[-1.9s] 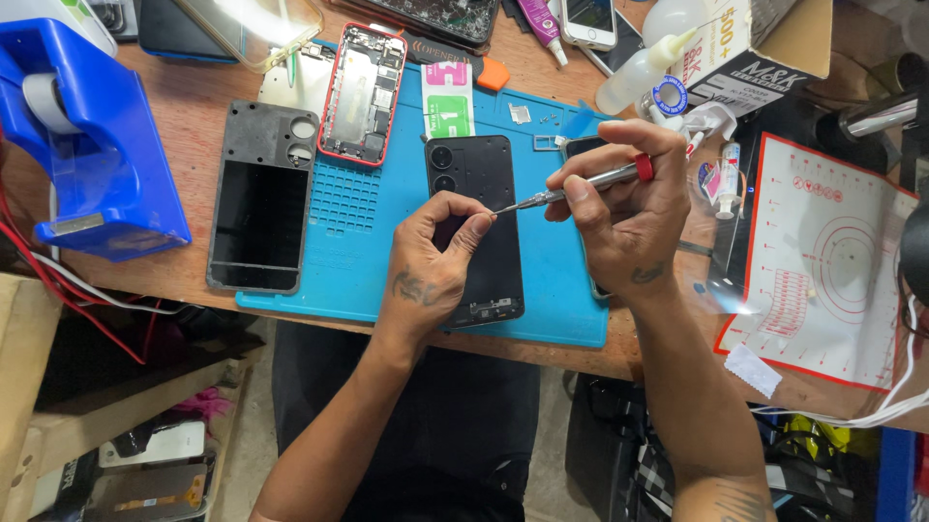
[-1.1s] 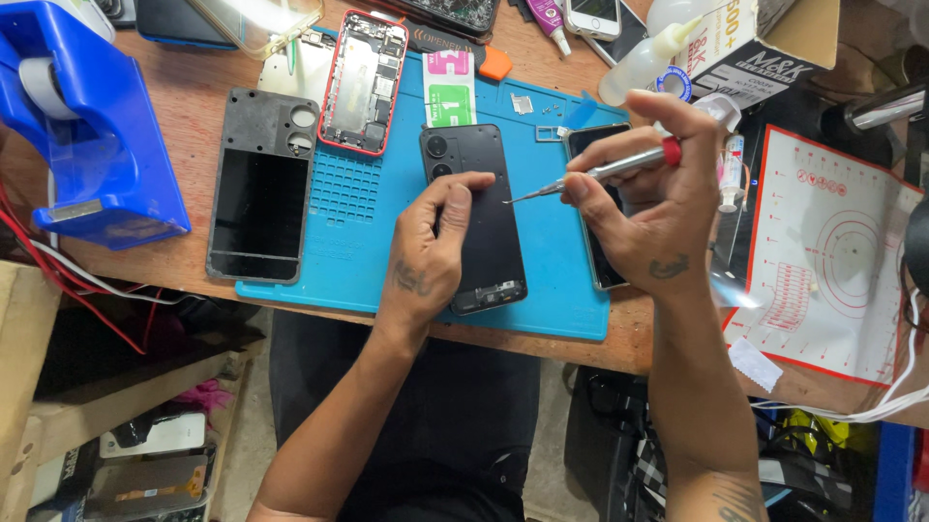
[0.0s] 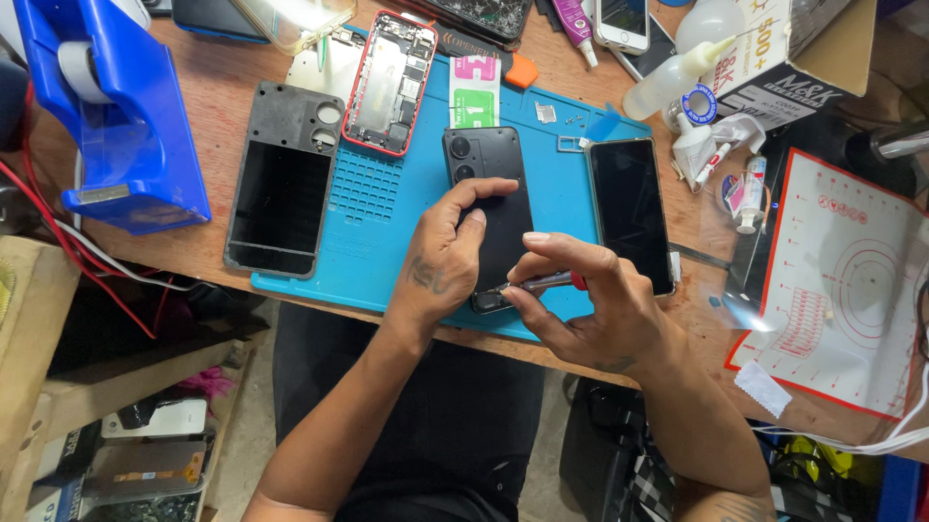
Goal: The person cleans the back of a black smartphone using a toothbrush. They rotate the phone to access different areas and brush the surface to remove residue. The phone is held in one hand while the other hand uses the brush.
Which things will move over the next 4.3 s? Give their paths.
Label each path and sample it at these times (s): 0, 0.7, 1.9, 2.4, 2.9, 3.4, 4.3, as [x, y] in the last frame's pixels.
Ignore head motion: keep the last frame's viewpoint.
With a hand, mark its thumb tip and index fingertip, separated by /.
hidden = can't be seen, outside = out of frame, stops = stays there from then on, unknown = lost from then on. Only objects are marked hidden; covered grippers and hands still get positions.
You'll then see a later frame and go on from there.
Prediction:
silver screwdriver with red cap: [544, 284] [513, 305] [492, 302] [496, 298] [519, 298] [532, 298] [520, 303]
left hand: [478, 212]/[513, 187] [425, 179]/[514, 186] [430, 181]/[462, 138] [465, 204]/[434, 121] [475, 206]/[489, 145] [471, 201]/[477, 137] [479, 208]/[476, 135]
right hand: [509, 296]/[535, 233] [505, 318]/[507, 288] [483, 329]/[494, 292] [495, 304]/[499, 285] [499, 296]/[514, 272] [513, 291]/[532, 263] [495, 320]/[516, 275]

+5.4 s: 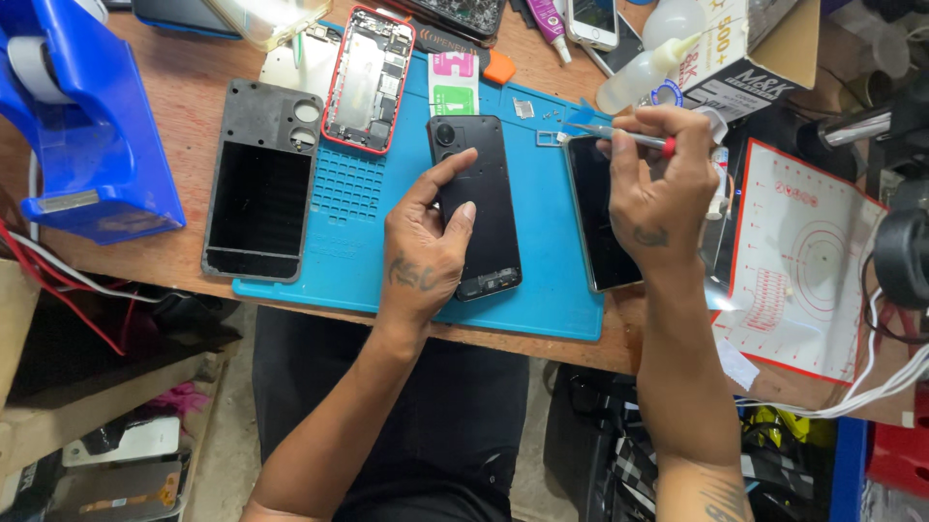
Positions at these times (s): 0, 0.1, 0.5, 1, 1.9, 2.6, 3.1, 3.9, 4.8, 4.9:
silver screwdriver with red cap: [624, 136] [617, 132] [602, 126] [606, 169] [585, 180] [585, 193] [616, 242] [600, 278] [577, 303] [576, 297]
left hand: [475, 207]/[474, 152] [475, 205]/[476, 152] [468, 205]/[484, 167] [473, 197]/[482, 174] [490, 205]/[492, 210] [492, 214]/[493, 216] [468, 197]/[492, 200] [482, 219]/[496, 200] stops
right hand: [623, 130]/[647, 121] [615, 125]/[636, 112] [598, 121]/[617, 108] [612, 150]/[637, 127] [588, 168]/[609, 142] [564, 198]/[605, 155] [594, 236]/[650, 211] [583, 271]/[622, 240] [551, 295]/[572, 262] [564, 296]/[577, 251]

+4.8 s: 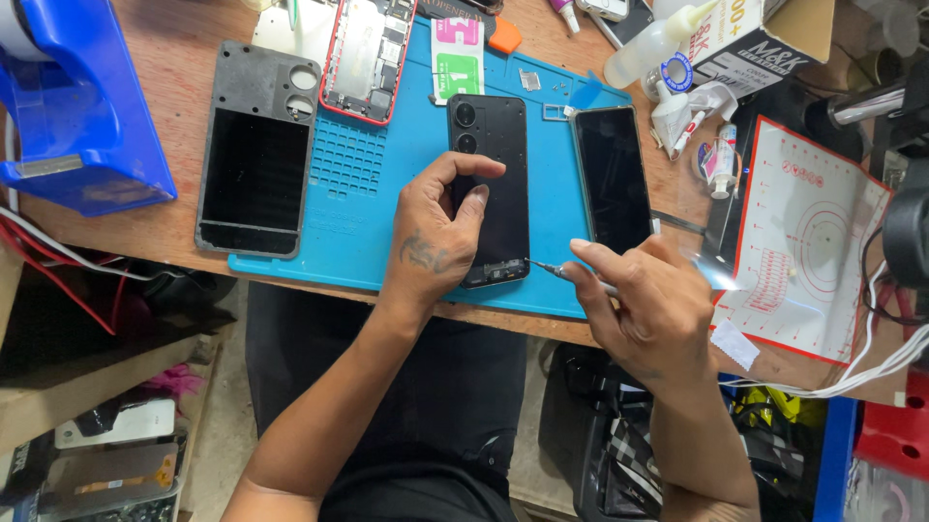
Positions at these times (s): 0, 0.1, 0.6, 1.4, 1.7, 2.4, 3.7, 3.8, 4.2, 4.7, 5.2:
silver screwdriver with red cap: [588, 281] [587, 274] [592, 276] [548, 291] [536, 287] [538, 287] [627, 205] [647, 142] [618, 89] [635, 100] [588, 145]
left hand: [485, 192]/[503, 172] [485, 192]/[500, 172] [483, 191]/[501, 173] [476, 182]/[499, 147] [475, 182]/[499, 147] [475, 181]/[499, 150] [477, 182]/[422, 90] [474, 187]/[426, 97] [473, 186]/[430, 88] [473, 178]/[453, 99] [503, 189]/[507, 173]
right hand: [560, 272]/[584, 238] [573, 274]/[589, 227] [564, 258]/[578, 221] [533, 292]/[562, 284] [513, 288]/[542, 280] [516, 288]/[542, 279] [612, 196]/[643, 188] [647, 144]/[675, 131] [611, 92]/[626, 74] [623, 98]/[653, 79] [582, 134]/[604, 98]

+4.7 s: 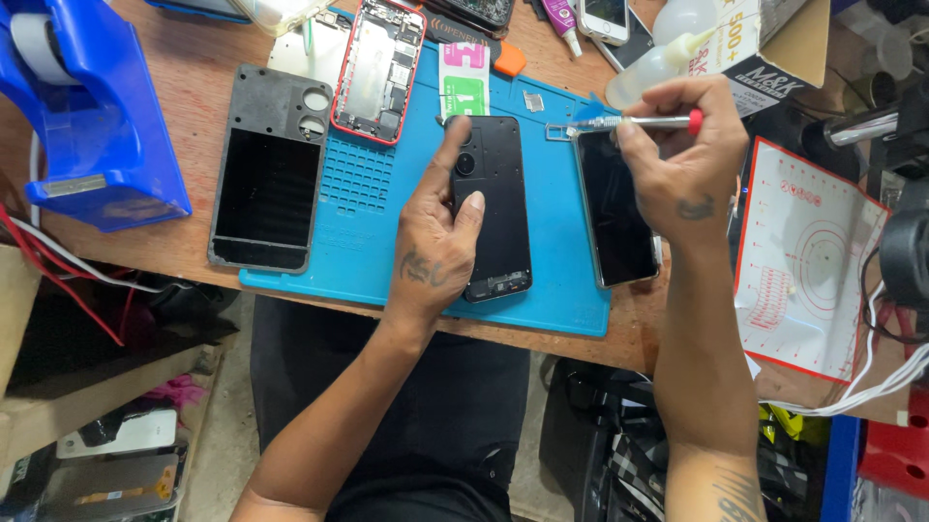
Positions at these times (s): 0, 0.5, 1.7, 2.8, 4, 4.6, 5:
silver screwdriver with red cap: [636, 123] [592, 167] [603, 176] [573, 181] [603, 190] stops
left hand: [480, 197]/[462, 123] [510, 207]/[513, 192] [499, 200]/[505, 206] [497, 201]/[504, 208] [508, 206]/[513, 191] [508, 208]/[510, 203] [508, 208]/[510, 203]
right hand: [624, 121]/[653, 104] [586, 157]/[607, 123] [598, 177]/[629, 160] [559, 166]/[575, 126] [578, 190]/[624, 169] stops

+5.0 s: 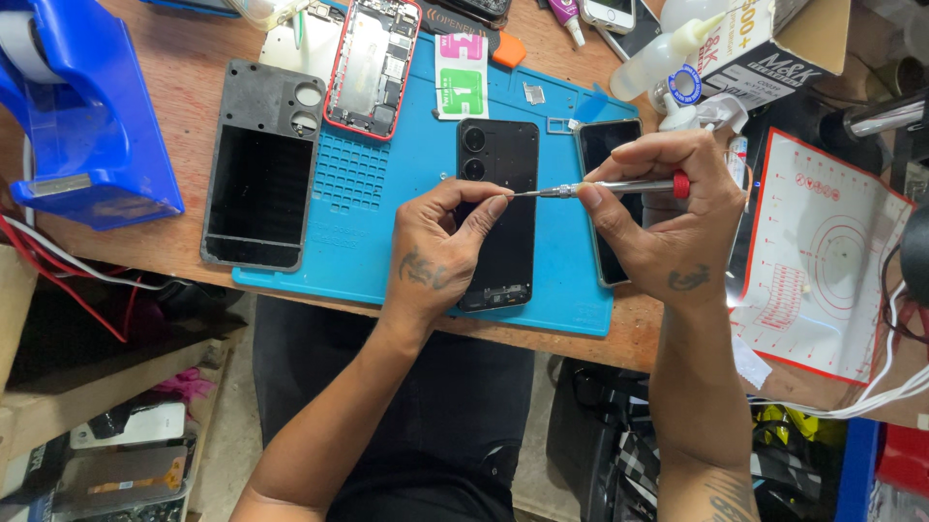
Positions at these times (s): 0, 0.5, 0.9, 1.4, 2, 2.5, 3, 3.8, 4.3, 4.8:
silver screwdriver with red cap: [608, 187] [610, 188] [610, 192] [611, 193] [609, 183] [603, 186] [624, 171] [613, 169] [611, 173] [595, 188]
left hand: [507, 202]/[510, 197] [509, 205]/[511, 203] [510, 208]/[513, 203] [511, 210]/[515, 202] [506, 202]/[512, 193] [509, 209]/[516, 198] [491, 187]/[499, 180] [482, 183]/[495, 180] [490, 187]/[501, 183] [501, 198]/[507, 193]
right hand: [583, 185]/[628, 163] [589, 183]/[635, 160] [585, 186]/[632, 163] [585, 186]/[630, 162] [596, 171]/[635, 152] [582, 169]/[623, 146] [608, 170]/[641, 164] [608, 167]/[631, 159] [603, 175]/[630, 165] [585, 182]/[612, 144]

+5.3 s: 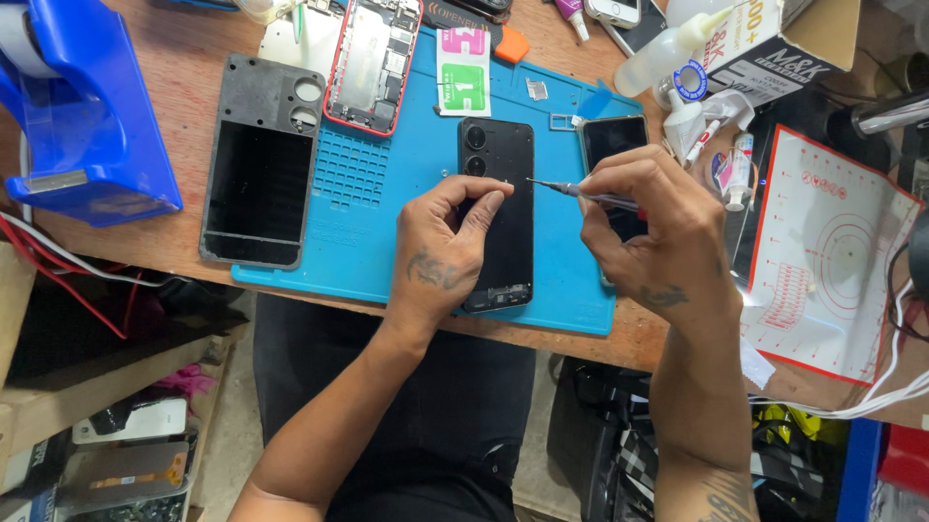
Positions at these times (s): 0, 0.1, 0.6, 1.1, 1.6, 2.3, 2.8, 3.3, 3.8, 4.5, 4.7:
silver screwdriver with red cap: [592, 196] [592, 196] [596, 190] [602, 194] [600, 192] [602, 186] [619, 197] stops
left hand: [501, 195]/[510, 191] [503, 195]/[510, 190] [501, 193]/[508, 188] [504, 198]/[510, 195] [505, 199]/[511, 196] [506, 199]/[513, 195] [516, 207]/[515, 196] [519, 219]/[516, 209] stops
right hand: [580, 198]/[594, 185] [577, 198]/[591, 185] [574, 193]/[606, 169] [581, 196]/[606, 172] [598, 183]/[620, 147] [586, 182]/[614, 154] [596, 193]/[643, 180] [589, 196]/[625, 173] [592, 199]/[628, 169] [600, 199]/[639, 169] [593, 203]/[632, 172]

